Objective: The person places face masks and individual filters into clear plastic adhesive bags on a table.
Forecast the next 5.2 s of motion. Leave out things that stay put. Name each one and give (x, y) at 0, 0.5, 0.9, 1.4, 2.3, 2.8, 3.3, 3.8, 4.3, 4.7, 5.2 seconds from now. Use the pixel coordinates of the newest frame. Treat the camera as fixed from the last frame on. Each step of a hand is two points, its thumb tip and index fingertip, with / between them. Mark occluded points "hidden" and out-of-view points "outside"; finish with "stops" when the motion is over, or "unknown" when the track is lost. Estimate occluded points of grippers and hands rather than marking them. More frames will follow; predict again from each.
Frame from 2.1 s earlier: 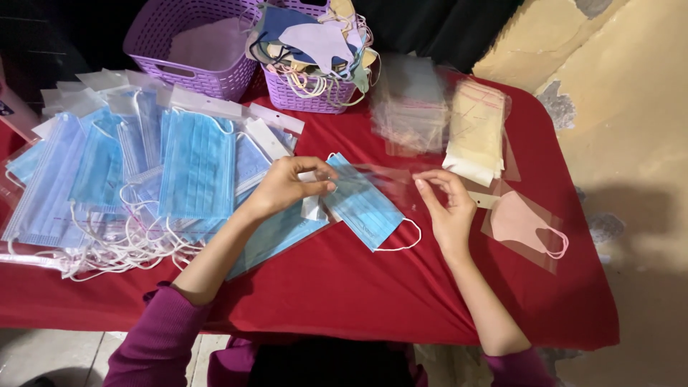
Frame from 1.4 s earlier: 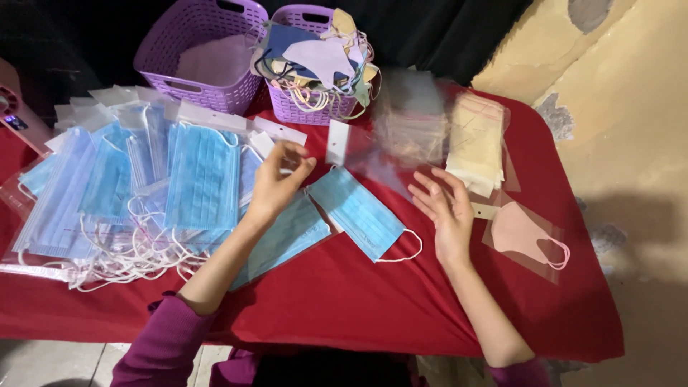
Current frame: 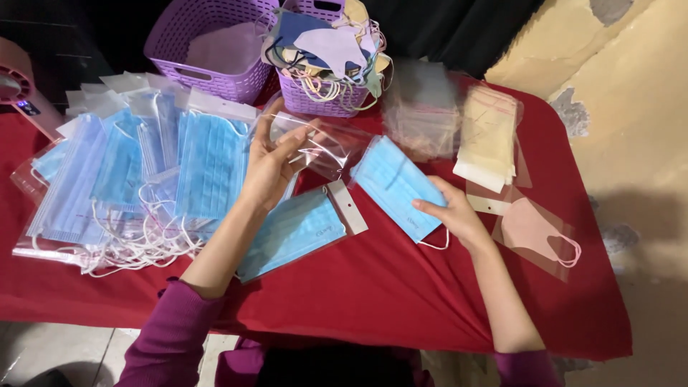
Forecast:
blue surgical mask: (399, 188) (395, 190) (414, 185) (411, 203) (413, 228) (404, 214) (404, 215) (409, 214) (404, 214) (398, 209) (383, 197)
clear bag with white header: (317, 145) (325, 146) (325, 149) (329, 149) (355, 169) stops
left hand: (301, 138)/(279, 102) (300, 138)/(279, 103) (301, 138)/(280, 102) (305, 140)/(283, 101) (333, 162)/(323, 118) (341, 171)/(322, 113) (344, 178)/(318, 111) (348, 183)/(321, 113) (355, 187)/(321, 109) (355, 196)/(325, 119) (358, 183)/(318, 102)
right hand: (407, 207)/(409, 182) (386, 216)/(390, 200) (424, 189)/(427, 182) (429, 194)/(426, 179) (418, 216)/(411, 206) (417, 202)/(409, 193) (411, 212)/(404, 195) (415, 214)/(406, 198) (409, 212)/(401, 201) (407, 211)/(402, 201) (411, 203)/(408, 196)

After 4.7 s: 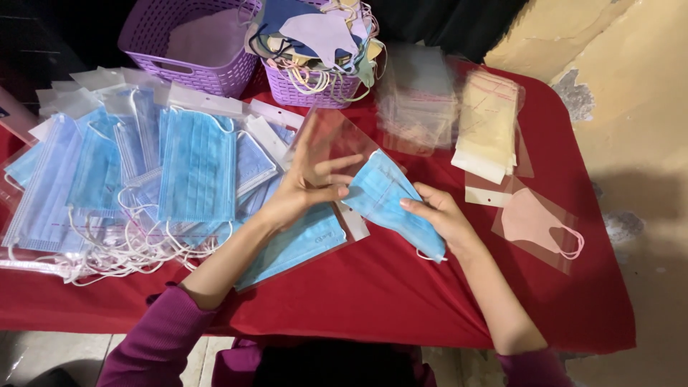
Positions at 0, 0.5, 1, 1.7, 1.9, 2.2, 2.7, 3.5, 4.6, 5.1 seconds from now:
blue surgical mask: (393, 204) (376, 194) (357, 181) (350, 169) (349, 178) (350, 173) (345, 171) (347, 166) (356, 166) (306, 180)
clear bag with white header: (348, 163) (347, 164) (342, 162) (344, 162) (342, 170) (346, 167) (342, 165) (344, 161) (352, 161) (309, 174)
left hand: (347, 194)/(312, 113) (348, 181)/(303, 94) (350, 187)/(338, 142) (348, 175)/(351, 170) (330, 155)/(334, 153) (350, 176)/(345, 162) (350, 184)/(332, 151) (350, 182)/(331, 149) (349, 189)/(338, 145) (295, 151)/(300, 146)
right hand: (402, 206)/(397, 196) (407, 198)/(403, 191) (397, 205)/(394, 200) (386, 211)/(385, 211) (383, 211)/(384, 212) (385, 210)/(384, 210) (387, 205)/(387, 207) (390, 201)/(392, 208) (382, 191)/(385, 195) (397, 195)/(397, 175)

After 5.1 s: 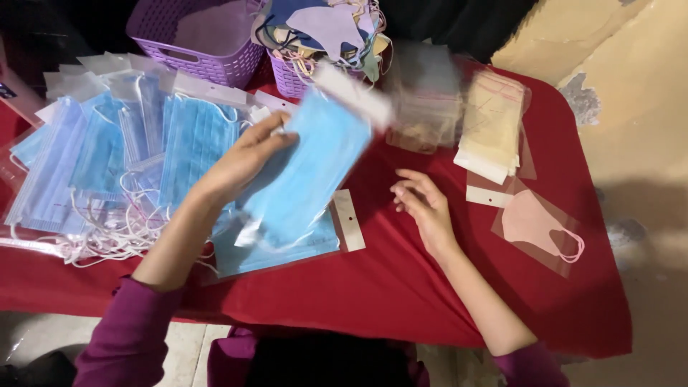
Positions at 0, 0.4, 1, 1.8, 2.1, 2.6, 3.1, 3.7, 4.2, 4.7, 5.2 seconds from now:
blue surgical mask: (306, 170) (264, 231) (163, 150) (154, 153) (89, 126) stops
clear bag with white header: (310, 164) (264, 231) (163, 150) (154, 153) (91, 121) stops
packaged blue surgical mask: (282, 243) (282, 243) (250, 158) (229, 166) (232, 167) (232, 167) (167, 143) (212, 179) stops
pile of packaged masks: (136, 158) (136, 158) (136, 158) (136, 158) (136, 158) (139, 165) (115, 163) stops
small clear adhesive bag: hidden hidden hidden hidden hidden hidden hidden hidden (401, 133) (345, 160) (330, 165)
left hand: (296, 141)/(302, 136) (294, 228)/(302, 193) (232, 151)/(229, 106) (209, 158)/(195, 117) (252, 157)/(245, 121) (334, 189)/(332, 155) (290, 152)/(278, 120) (284, 148)/(278, 124) (305, 153)/(315, 148) (344, 153)/(351, 162) (330, 159)/(334, 159)
right hand: (397, 191)/(399, 171) (398, 189)/(398, 172) (400, 188)/(405, 167) (402, 189)/(405, 167) (402, 190)/(405, 169) (424, 173)/(420, 156) (423, 138)/(436, 114) (431, 117)/(435, 101) (394, 148)/(397, 143) (356, 181)/(358, 172) (348, 192)/(354, 163)

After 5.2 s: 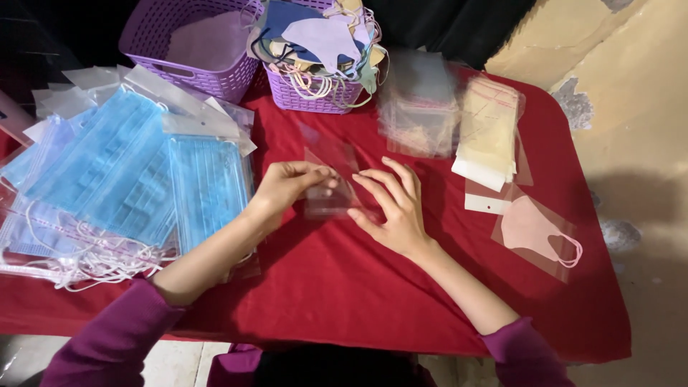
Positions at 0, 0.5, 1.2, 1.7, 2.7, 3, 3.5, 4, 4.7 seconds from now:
small clear adhesive bag: (330, 177) (306, 192) (326, 198) (334, 186) (339, 176) (340, 173) (340, 168) (350, 168) (342, 165)
lavender folded mask: (321, 39) (321, 39) (328, 44) (344, 85) (369, 215) (368, 211) (363, 209) (362, 212) (369, 213)
left hand: (329, 172)/(334, 172) (304, 179)/(295, 189) (309, 197)/(302, 190) (330, 183)/(336, 169) (348, 189)/(351, 174) (348, 195)/(346, 181) (347, 187)/(347, 180) (347, 191)/(347, 187) (352, 193)/(351, 175)
right hand: (349, 205)/(354, 175) (344, 102)/(344, 77) (336, 78)/(332, 68) (366, 105)/(364, 98) (382, 202)/(386, 174) (383, 199)/(386, 178) (382, 199)/(381, 188) (367, 210)/(371, 189) (379, 203)/(377, 195)

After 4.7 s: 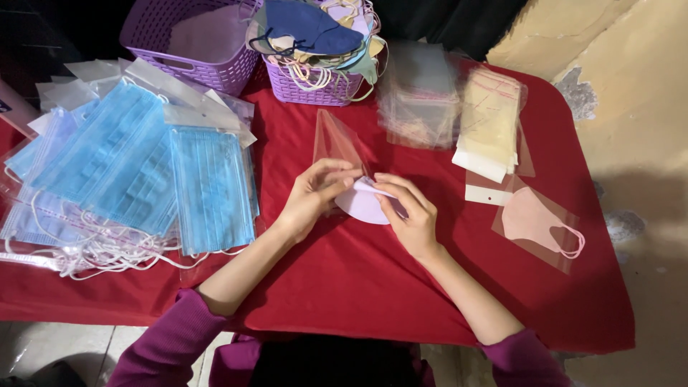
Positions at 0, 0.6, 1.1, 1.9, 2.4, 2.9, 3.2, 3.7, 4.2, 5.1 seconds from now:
small clear adhesive bag: (340, 156) (328, 162) (320, 157) (343, 169) (331, 158) (346, 158) (343, 155) (353, 163) (356, 173) (394, 197)
lavender folded mask: (367, 202) (402, 188) (366, 215) (380, 198) (363, 176) (360, 181) (354, 179) (360, 163) (359, 165) (392, 184)
left hand: (351, 183)/(349, 166) (330, 164)/(329, 155) (328, 159)/(325, 148) (355, 181)/(354, 152) (342, 176)/(337, 147) (363, 196)/(360, 169) (359, 186)/(353, 167) (364, 189)/(361, 165) (357, 183)/(360, 171) (364, 206)/(372, 189)
right hand: (377, 193)/(375, 184) (407, 178)/(407, 161) (367, 205)/(369, 184) (391, 188)/(405, 176) (392, 182)/(396, 173) (385, 184)/(385, 182) (379, 193)/(380, 189) (386, 190)/(384, 181) (384, 190)/(382, 183) (417, 176)/(429, 141)

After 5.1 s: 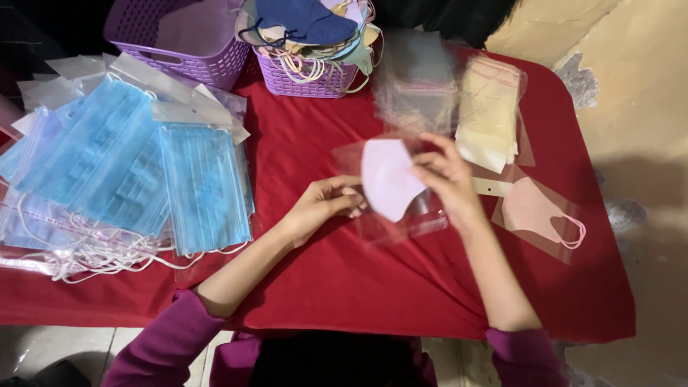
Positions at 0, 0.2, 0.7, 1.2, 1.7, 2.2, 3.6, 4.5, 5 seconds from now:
small clear adhesive bag: (391, 191) (457, 165) (532, 193) (528, 190) stops
lavender folded mask: (389, 178) (458, 151) (533, 178) stops
small clear adhesive bag: hidden hidden hidden hidden hidden (409, 108) (338, 160) (334, 155) (309, 143)
navy blue folded mask: (303, 19) (303, 19) (303, 19) (303, 19) (303, 19) (303, 19) (296, 17) outside (406, 144)
left hand: (361, 200)/(369, 183) (356, 194)/(366, 177) (351, 191)/(364, 179) (352, 190)/(363, 178) (333, 175)/(340, 159) (334, 176)/(346, 162) (329, 165)/(336, 151) (325, 160)/(329, 145) (308, 146)/(304, 129)
right hand: (415, 169)/(427, 132) (482, 150)/(502, 117) (563, 184)/(576, 169) (488, 144)/(492, 130) (390, 55)/(385, 35) (420, 97)/(423, 91) (310, 5)/outside (354, 0)/outside (427, 149)/(432, 151)

